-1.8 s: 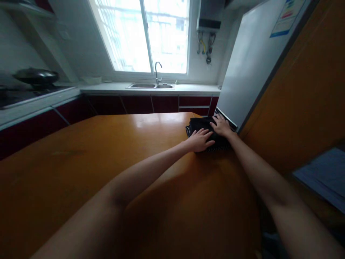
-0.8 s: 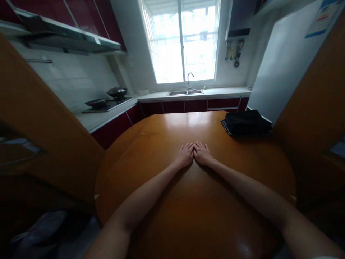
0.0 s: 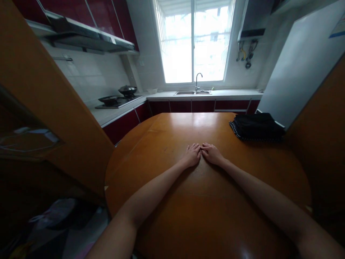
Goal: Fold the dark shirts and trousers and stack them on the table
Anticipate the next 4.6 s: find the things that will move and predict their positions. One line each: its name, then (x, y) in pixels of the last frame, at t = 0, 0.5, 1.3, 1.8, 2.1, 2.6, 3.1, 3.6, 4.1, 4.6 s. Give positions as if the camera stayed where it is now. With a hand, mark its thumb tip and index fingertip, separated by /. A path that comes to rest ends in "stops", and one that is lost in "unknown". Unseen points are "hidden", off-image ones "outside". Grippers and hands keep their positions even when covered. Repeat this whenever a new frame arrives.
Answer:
black shorts with white-striped cuff: (257, 124) (257, 124) (255, 125) (235, 122) (219, 127) (211, 132) (165, 145) (164, 153) (163, 154) (161, 161)
black and white striped garment: hidden hidden (251, 137) (232, 135) (218, 141) (216, 150) stops
left hand: (201, 152)/(202, 147) (201, 152)/(203, 149) (203, 149)/(205, 148) (202, 146)/(203, 141) (200, 140)/(198, 130) (201, 121)/(195, 127) (139, 120)/(135, 120) (163, 143)/(165, 141) (160, 145)/(163, 144) (158, 149)/(157, 144)
right hand: (202, 151)/(198, 148) (217, 143)/(216, 143) (281, 125)/(277, 127) (250, 131)/(250, 129) (234, 134)/(233, 132) (238, 135)/(234, 132) (234, 137)/(232, 132) (180, 161)/(174, 152) (176, 147)/(176, 151) unknown

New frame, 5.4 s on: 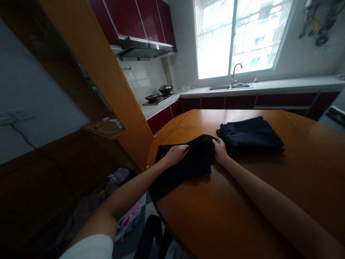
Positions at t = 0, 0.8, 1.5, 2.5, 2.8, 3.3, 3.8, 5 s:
black shorts with white-striped cuff: (186, 163) (187, 168) (182, 115) (177, 130) (178, 127) (178, 140) (174, 144) (177, 126)
left hand: (189, 150)/(191, 150) (190, 163)/(194, 149) (174, 72)/(176, 71) (165, 134)/(165, 132) (178, 134)/(175, 132) (176, 157)/(178, 151) (182, 133)/(179, 129) (180, 140)/(185, 134)
right hand: (212, 138)/(213, 137) (199, 150)/(198, 153) (196, 153)/(192, 155) (191, 157)/(194, 162) (194, 154)/(197, 160) (194, 155)/(198, 161) (194, 155)/(198, 161) (196, 151)/(198, 156)

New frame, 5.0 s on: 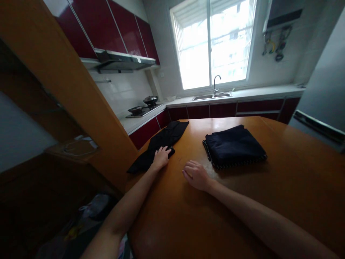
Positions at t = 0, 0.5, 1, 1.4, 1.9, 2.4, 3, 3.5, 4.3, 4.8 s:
black shorts with white-striped cuff: (160, 144) (155, 151) stops
navy blue shorts: (234, 145) (233, 143) (229, 158) (217, 164) (197, 160) (198, 164) (184, 180) (189, 190) (178, 168) (182, 177)
left hand: (166, 156)/(171, 149) (206, 162)/(209, 155) (214, 174)/(211, 154) (207, 182)/(213, 166) (175, 148)/(172, 142) (192, 158)/(195, 154) (198, 157)/(195, 155) (201, 161)/(202, 165) (160, 144)/(161, 143) (180, 163)/(181, 158)
right hand: (183, 170)/(185, 176) (218, 159)/(221, 151) (210, 168)/(209, 160) (226, 152)/(224, 148) (217, 160)/(216, 157) (221, 161)/(222, 158) (190, 206)/(187, 201) (202, 169)/(207, 155) (212, 171)/(211, 171) (213, 174)/(210, 174)

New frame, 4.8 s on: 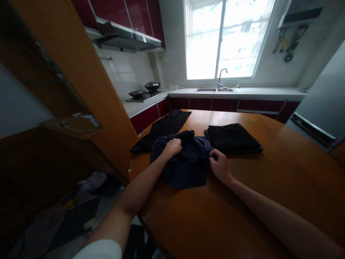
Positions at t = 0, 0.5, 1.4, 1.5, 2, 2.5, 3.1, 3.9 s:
navy blue shorts: (182, 159) (191, 162) (186, 90) (186, 86) (170, 116) (166, 125) (165, 128) (165, 128)
left hand: (181, 147)/(181, 143) (197, 140)/(200, 137) unknown
right hand: (212, 158)/(210, 158) (205, 160)/(198, 157) (205, 167)/(197, 167) (205, 167)/(198, 168) (201, 171)/(194, 173) (202, 168)/(195, 169) (211, 154)/(206, 155) (219, 146)/(221, 145)

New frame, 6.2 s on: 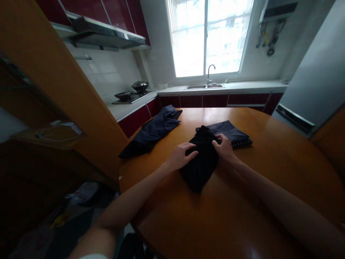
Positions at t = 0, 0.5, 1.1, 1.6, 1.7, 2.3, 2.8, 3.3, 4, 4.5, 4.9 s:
plain black shorts: (201, 157) (193, 159) (194, 152) (190, 145) (189, 146) (184, 146) (185, 155) (189, 158) (175, 91) (161, 111) (155, 127)
left hand: (197, 154)/(197, 147) (194, 147)/(194, 153) (175, 134)/(178, 135) (173, 139)/(171, 133) (184, 144)/(179, 137) (189, 148)/(187, 139) (175, 139)/(177, 133) (181, 147)/(178, 146) (147, 36)/(156, 34) (125, 93)/(130, 91) (126, 142)/(129, 142)
right hand: (212, 140)/(213, 138) (201, 149)/(200, 143) (221, 139)/(218, 139) (216, 147)/(217, 149) (210, 154)/(211, 155) (200, 164)/(207, 166) (205, 152)/(211, 161) (200, 155)/(207, 163) (201, 160)/(208, 168) (196, 163)/(204, 169) (194, 164)/(201, 170)

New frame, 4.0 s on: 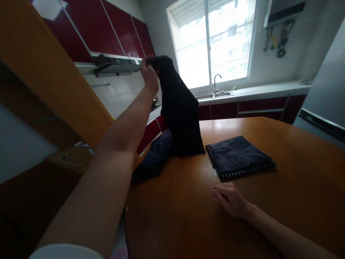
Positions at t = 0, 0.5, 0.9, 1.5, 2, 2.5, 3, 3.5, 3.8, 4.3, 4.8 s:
plain black shorts: (181, 112) (167, 134) (162, 150) (162, 152) (159, 153) stops
grey-purple shorts: (239, 154) (239, 154) (239, 154) (239, 154) (239, 154) (238, 153) (220, 166) (219, 169) (220, 169) (210, 165) (210, 170)
left hand: (151, 65)/(159, 62) (133, 119)/(137, 116) (135, 166)/(138, 165) (179, 156)/(178, 152) (188, 161)/(189, 157) (225, 173)/(226, 164) (195, 156)/(200, 154) (218, 190)/(225, 178) (214, 171)/(212, 178) (176, 144)/(181, 142) (214, 173)/(216, 162)
right hand: (214, 191)/(223, 202) (209, 195)/(219, 204) (206, 195)/(216, 204) (213, 182)/(212, 186) (223, 168)/(225, 168) (226, 164)/(225, 167) (236, 160)/(233, 159) (234, 162)/(233, 155) (241, 156)/(235, 154) (235, 160)/(234, 155) (224, 172)/(222, 171)

